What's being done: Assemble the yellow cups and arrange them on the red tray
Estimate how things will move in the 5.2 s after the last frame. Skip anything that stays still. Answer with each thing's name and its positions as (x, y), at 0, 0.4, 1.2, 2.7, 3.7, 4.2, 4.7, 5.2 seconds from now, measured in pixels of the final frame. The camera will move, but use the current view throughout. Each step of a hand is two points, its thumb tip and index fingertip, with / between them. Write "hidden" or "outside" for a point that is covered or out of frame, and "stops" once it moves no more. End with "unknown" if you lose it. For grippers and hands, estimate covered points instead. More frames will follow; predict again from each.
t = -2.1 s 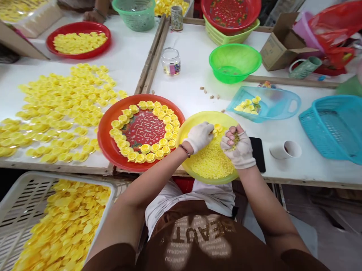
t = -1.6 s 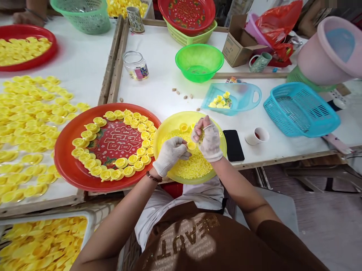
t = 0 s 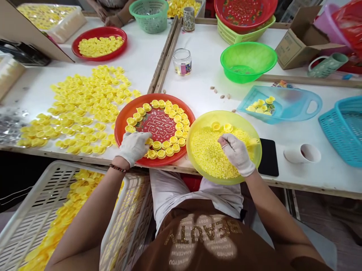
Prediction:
small yellow cup: (149, 142) (157, 141) (157, 141) (157, 141) (157, 141) hidden hidden hidden
small yellow cup: (216, 126) (216, 126) (216, 126) (218, 145) (221, 146) (173, 129) hidden hidden
left hand: (146, 143)/(150, 139) (206, 147)/(205, 150) (166, 140)/(170, 140) (217, 148)/(219, 142) (222, 151)/(224, 144) (174, 132)/(174, 127) (167, 130)/(169, 127) (219, 130)/(223, 127)
right hand: (220, 140)/(220, 145) (224, 138)/(224, 143) (224, 140)/(223, 144) (243, 120)/(239, 130) (251, 119)/(241, 130) (240, 129)/(236, 136) (219, 139)/(217, 142) (219, 140)/(219, 145)

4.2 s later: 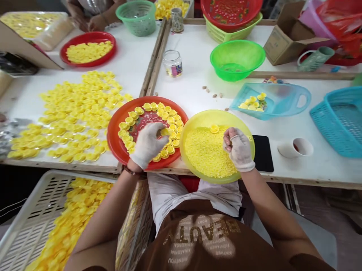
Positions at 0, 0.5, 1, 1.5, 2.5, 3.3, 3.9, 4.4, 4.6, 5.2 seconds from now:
small yellow cup: (214, 129) (214, 129) (215, 129) (211, 146) (207, 144) (170, 131) hidden hidden hidden hidden
small yellow cup: (245, 139) (245, 139) (245, 139) (245, 139) (245, 139) (245, 139) (245, 139) (248, 127) (236, 131) (204, 141)
left hand: (166, 136)/(166, 130) (159, 134)/(162, 130) (212, 130)/(216, 127) (210, 149)/(212, 145) (206, 148)/(205, 143) (171, 135)/(172, 128) (163, 129)/(163, 123) (237, 131)/(243, 129) (209, 129)/(211, 130) (205, 143)/(202, 138)
right hand: (230, 128)/(227, 136) (210, 140)/(209, 142) (211, 140)/(212, 146) (233, 118)/(227, 129) (231, 126)/(227, 134) (206, 149)/(209, 153) (201, 154)/(203, 147) unknown

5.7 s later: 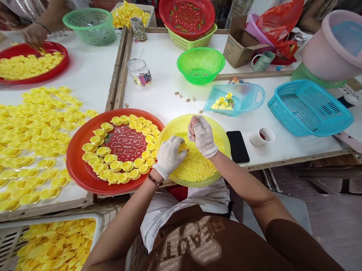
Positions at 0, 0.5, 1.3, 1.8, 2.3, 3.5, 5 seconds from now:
translucent blue plastic scoop: (234, 99) (234, 99) (234, 99) (234, 99) (234, 99) (234, 99) (249, 85)
small yellow cup: (184, 147) (186, 147) (136, 144) (138, 146) hidden hidden hidden
bunch of small yellow cups: (223, 102) (223, 102) (223, 102) (223, 102) (223, 102) (223, 102) (235, 91)
left hand: (186, 149)/(183, 144) (189, 151)/(185, 147) (138, 146)/(140, 140) (137, 148)/(141, 143) (142, 145)/(141, 138) (141, 150)/(141, 142) (170, 155)/(165, 143)
right hand: (192, 116)/(195, 125) (188, 138)/(187, 144) (195, 134)/(192, 139) (185, 152)/(186, 154) (189, 154)/(188, 154) (191, 157)/(190, 158) (268, 98)/(273, 96)

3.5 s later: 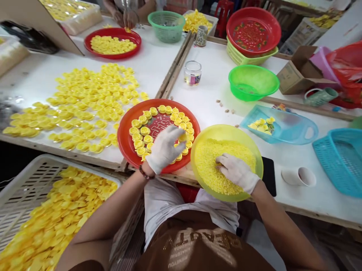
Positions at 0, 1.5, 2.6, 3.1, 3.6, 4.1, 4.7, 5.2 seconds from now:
translucent blue plastic scoop: (278, 126) (304, 116) hidden hidden (282, 130) stops
small yellow cup: hidden hidden hidden hidden (220, 154) (214, 146) (226, 160) (229, 158)
bunch of small yellow cups: (262, 125) (286, 118) (233, 143) stops
left hand: (183, 140)/(184, 134) (207, 155)/(205, 143) (218, 150)/(214, 149) (224, 148)/(223, 150) (220, 160)/(224, 151) (214, 151)/(213, 141) (221, 164)/(223, 159) (225, 163)/(224, 155)
right hand: (220, 165)/(217, 165) (324, 137)/(332, 137) unknown

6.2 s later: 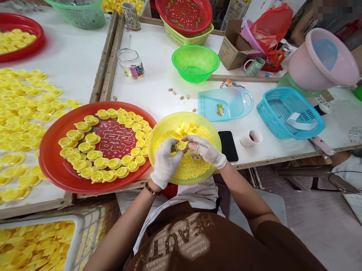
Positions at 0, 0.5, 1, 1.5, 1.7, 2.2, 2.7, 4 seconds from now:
small yellow cup: (182, 145) (182, 147) (181, 146) (105, 130) (99, 131) (94, 133) stops
small yellow cup: hidden hidden hidden hidden hidden (182, 131) (179, 136) (184, 148)
left hand: (181, 150)/(179, 144) (180, 151)/(181, 147) (180, 151)/(179, 144) (106, 133)/(104, 128) (99, 135)/(95, 133) (176, 133)/(176, 132) (177, 140)/(177, 133) (181, 151)/(182, 145)
right hand: (186, 145)/(183, 143) (182, 147)/(183, 145) (185, 144)/(184, 145) (184, 145)/(181, 147) (183, 148)/(181, 148) (169, 166)/(174, 163) (193, 129)/(192, 139) (189, 144)/(187, 144)

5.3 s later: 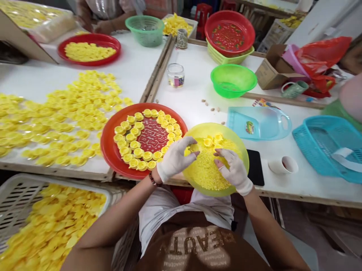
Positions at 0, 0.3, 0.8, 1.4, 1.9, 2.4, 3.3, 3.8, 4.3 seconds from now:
small yellow cup: (194, 148) (151, 119) (144, 122) stops
small yellow cup: (208, 142) (208, 142) (208, 142) (208, 142) (206, 140) (215, 155) (213, 151) (215, 154) (173, 131)
left hand: (196, 151)/(195, 144) (153, 123)/(151, 118) (163, 134)/(164, 134) (195, 139)/(199, 138) (205, 143)/(204, 143) (221, 154)/(216, 156) (218, 151)/(216, 149) (215, 151)/(212, 153) (177, 134)/(175, 134)
right hand: (216, 160)/(215, 150) (213, 161)/(211, 151) (213, 160)/(212, 151) (214, 162)/(211, 158) (198, 177)/(202, 175) (238, 132)/(231, 142) (217, 151)/(218, 154) (214, 157)/(214, 152) (208, 158)/(208, 145)

